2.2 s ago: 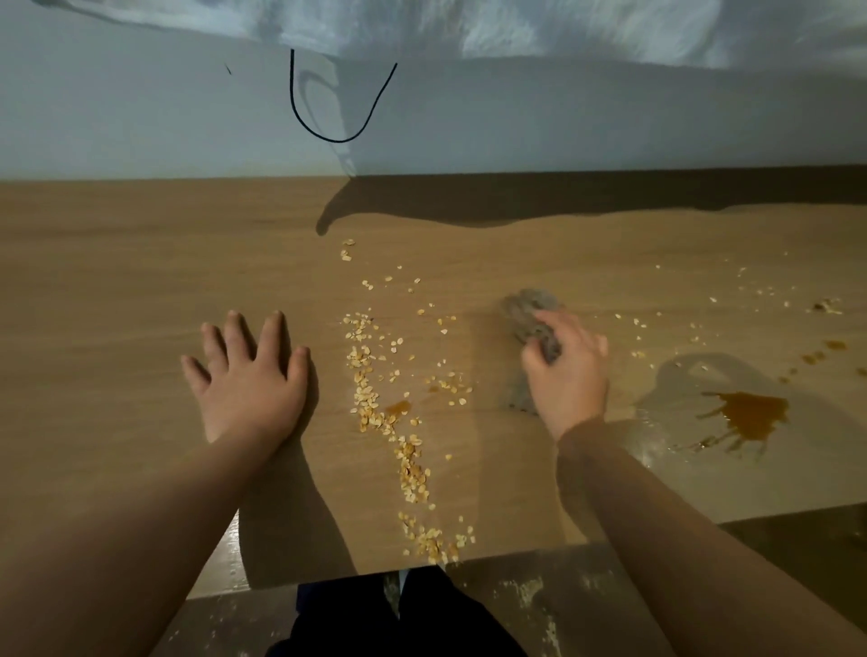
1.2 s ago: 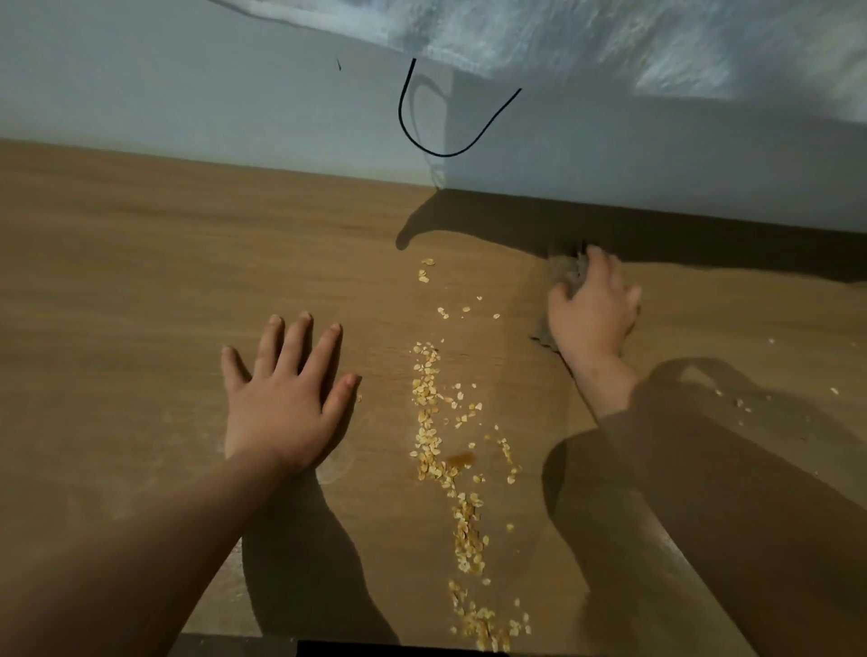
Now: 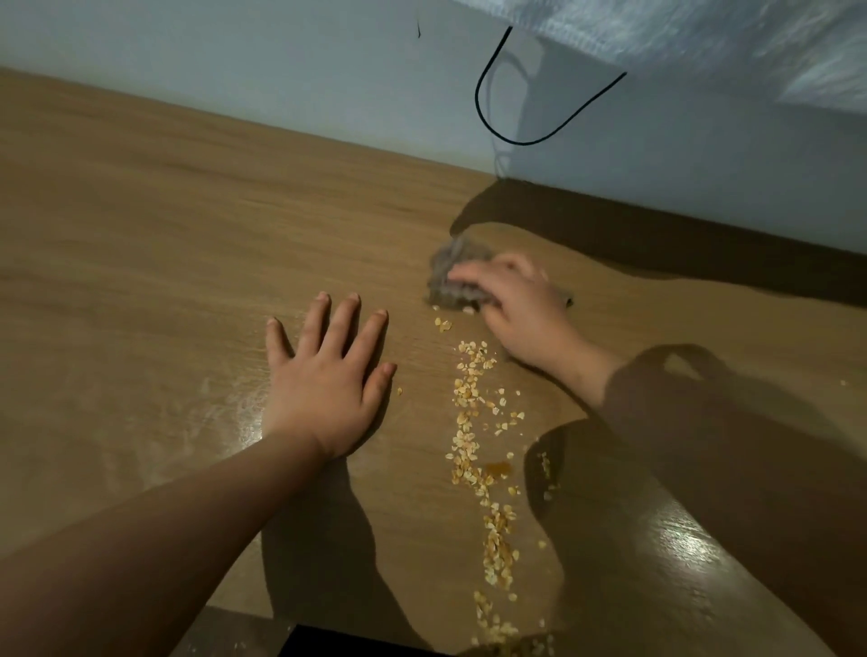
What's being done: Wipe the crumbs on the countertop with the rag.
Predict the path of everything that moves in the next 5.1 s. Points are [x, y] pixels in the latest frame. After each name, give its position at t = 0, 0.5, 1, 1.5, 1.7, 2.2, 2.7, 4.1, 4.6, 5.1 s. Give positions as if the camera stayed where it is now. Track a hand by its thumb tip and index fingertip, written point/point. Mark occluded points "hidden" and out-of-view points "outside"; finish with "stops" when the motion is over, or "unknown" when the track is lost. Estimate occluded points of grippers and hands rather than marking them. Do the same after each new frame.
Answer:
grey rag: [463, 275] [473, 314] [605, 389] [647, 530] [589, 537] [566, 498] [508, 434] [429, 563] [431, 608] [458, 643]
left hand: [388, 357]/[379, 301] [369, 353]/[374, 308] [383, 429]/[382, 374] [372, 480]/[380, 415] [332, 509]/[344, 438] [300, 508]/[309, 433] [273, 506]/[296, 429] [283, 505]/[299, 438] [292, 546]/[304, 471] [337, 568]/[364, 499]
right hand: [481, 296]/[446, 262] [495, 335]/[457, 304] [627, 409]/[599, 357] [651, 555]/[667, 501] [569, 571]/[596, 515] [569, 520]/[601, 471] [517, 457]/[520, 402] [442, 581]/[428, 527] [423, 640]/[413, 586] [462, 647]/[454, 610]

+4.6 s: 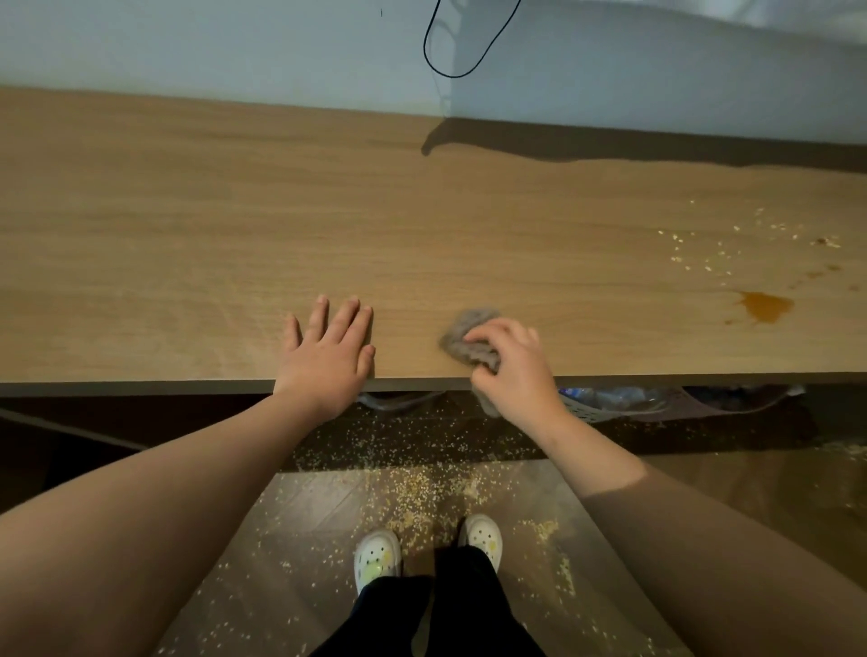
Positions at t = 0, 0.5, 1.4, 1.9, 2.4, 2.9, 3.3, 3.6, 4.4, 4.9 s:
grey rag: [473, 343] [495, 346] [747, 315] [732, 287] [761, 248] [754, 229] [711, 225] [681, 193] [697, 217] [660, 196]
left hand: [371, 337]/[366, 296] [405, 341]/[411, 304] [578, 291]/[545, 260] [578, 290]/[545, 259] [573, 288]/[542, 256] [574, 287]/[541, 256] stops
right hand: [473, 364]/[458, 335] [498, 350]/[488, 325] [744, 321]/[745, 286] [741, 298]/[737, 266] [769, 258]/[772, 235] [755, 238]/[763, 217] [722, 229]/[720, 206] [684, 199]/[678, 179] [702, 218]/[694, 192] [670, 197]/[662, 175]

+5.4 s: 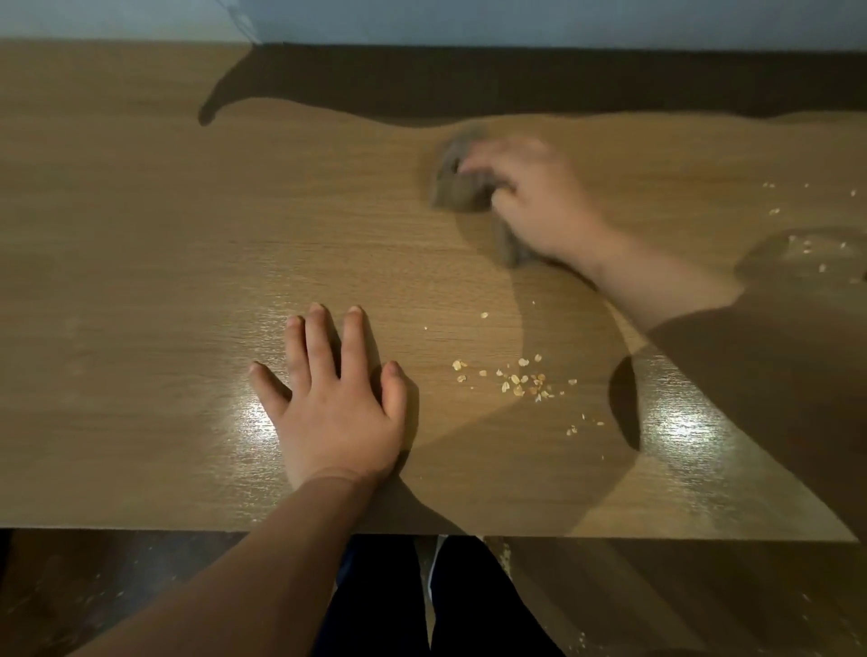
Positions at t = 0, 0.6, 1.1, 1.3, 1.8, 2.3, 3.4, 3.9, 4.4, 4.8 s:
grey rag: [469, 180] [441, 351] [564, 345] [533, 400] [447, 433] [390, 432] [264, 446] [222, 583] [317, 573] [394, 442]
left hand: [387, 362]/[348, 303] [366, 352]/[346, 298] [368, 350]/[348, 299] [367, 356]/[349, 302] [323, 430]/[308, 361] [271, 431]/[248, 364] [139, 463]/[123, 389] [187, 463]/[194, 395] [217, 481]/[233, 414] [236, 474]/[261, 412]
right hand: [493, 187]/[455, 163] [466, 350]/[416, 349] [597, 361]/[559, 322] [567, 415]/[537, 365] [465, 455]/[452, 396] [409, 458]/[372, 411] [272, 478]/[246, 421] [240, 618]/[223, 580] [335, 592]/[310, 564] [408, 470]/[389, 407]

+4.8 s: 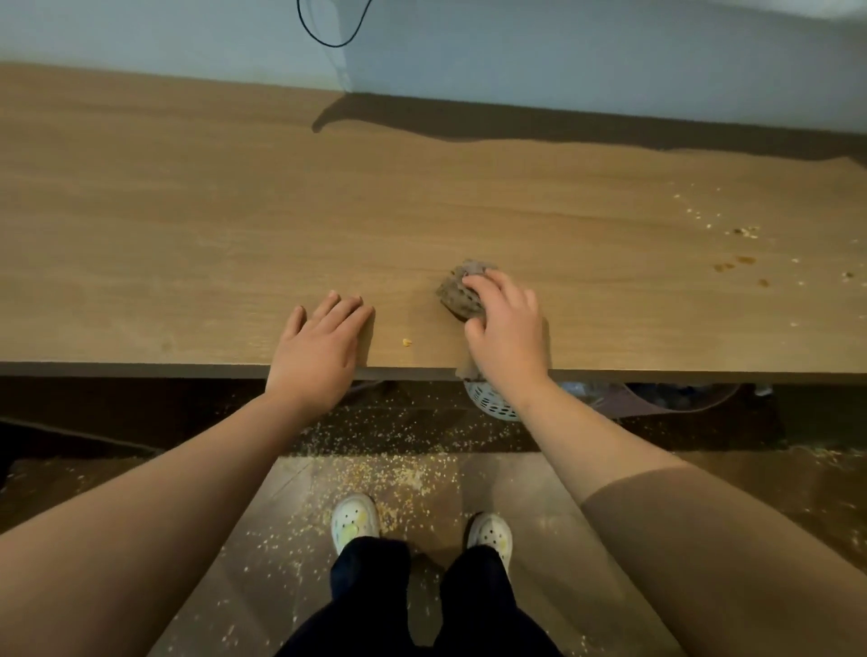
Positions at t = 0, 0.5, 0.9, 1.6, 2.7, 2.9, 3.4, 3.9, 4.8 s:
grey rag: [467, 297] [454, 322] [470, 335] [731, 324] outside [792, 273] [807, 253] [826, 221] [735, 197]
left hand: [353, 329]/[368, 292] [345, 334]/[359, 298] [387, 330]/[401, 299] [602, 328]/[588, 291] [656, 242]/[623, 216] [656, 242]/[623, 219] [643, 240]/[616, 216] stops
right hand: [478, 312]/[464, 275] [462, 340]/[441, 312] [471, 354]/[449, 325] [718, 344]/[732, 309] [863, 296]/outside [813, 287]/[784, 270] [821, 263]/[812, 238] [833, 232]/[838, 211] [756, 205]/[743, 184]

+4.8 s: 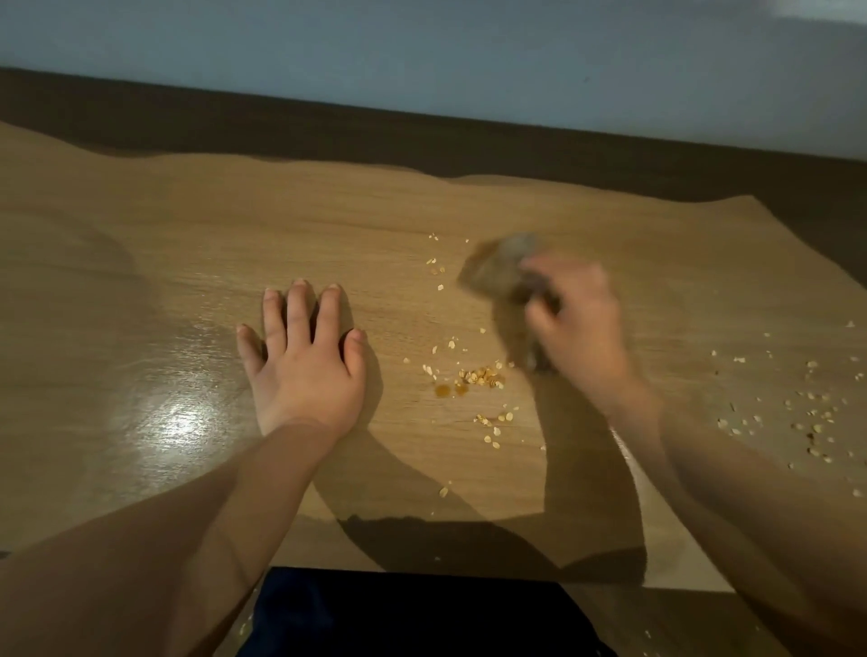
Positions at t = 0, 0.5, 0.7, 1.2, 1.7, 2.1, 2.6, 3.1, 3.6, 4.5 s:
grey rag: [509, 275] [476, 236] [623, 157] [511, 138] [446, 269] [464, 320] [498, 342] [505, 382] [434, 394] [337, 426]
left hand: [349, 328]/[327, 281] [348, 329]/[327, 281] [350, 330]/[327, 281] [349, 326]/[329, 278] [339, 327]/[327, 277] [335, 327]/[326, 280] [339, 324]/[328, 277] [300, 390]/[311, 337] [272, 432]/[260, 359] [246, 420]/[259, 362]
right hand: [535, 291]/[523, 255] [500, 241]/[487, 209] [611, 170]/[638, 152] [516, 158]/[513, 115] [478, 275]/[433, 265] [497, 352]/[456, 331] [513, 386]/[489, 345] [488, 428]/[489, 370] [432, 444]/[419, 386] [371, 451]/[320, 428]

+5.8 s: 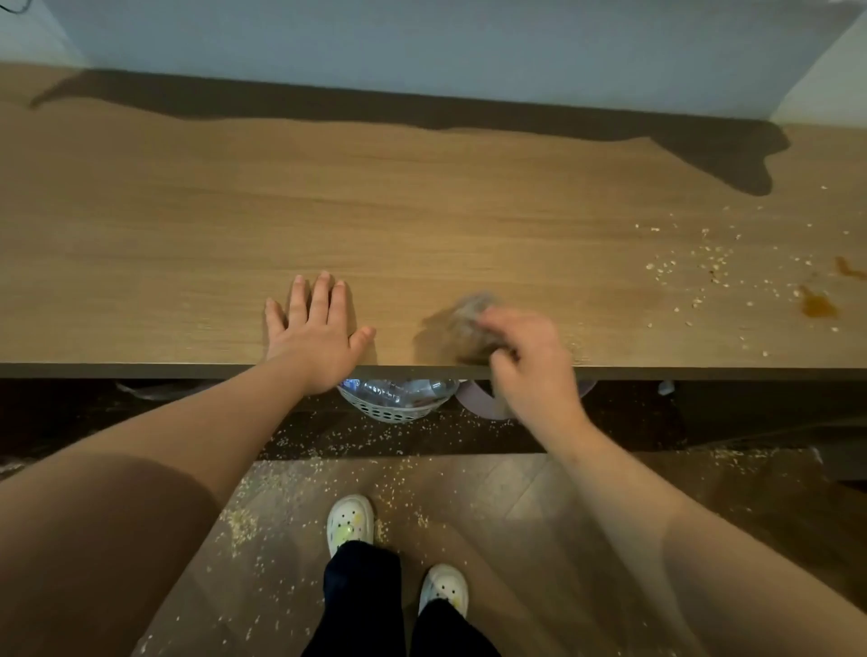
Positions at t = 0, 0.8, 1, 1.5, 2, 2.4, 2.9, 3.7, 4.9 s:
grey rag: [478, 329] [449, 388] [463, 407] [401, 433] [524, 381] [707, 286] [758, 280] [710, 287] [675, 252]
left hand: [371, 319]/[341, 275] [367, 316]/[337, 272] [367, 316]/[337, 271] [367, 317]/[340, 271] [376, 322]/[381, 281] [535, 286]/[532, 257] [580, 265]/[545, 235] [583, 264]/[547, 234] [585, 260]/[549, 230]
right hand: [493, 345]/[471, 303] [461, 434]/[440, 411] [481, 426]/[458, 400] [414, 434]/[389, 418] [535, 389]/[535, 355] [710, 300]/[724, 261] [751, 290]/[766, 260] [725, 298]/[710, 265] [699, 248]/[673, 227]

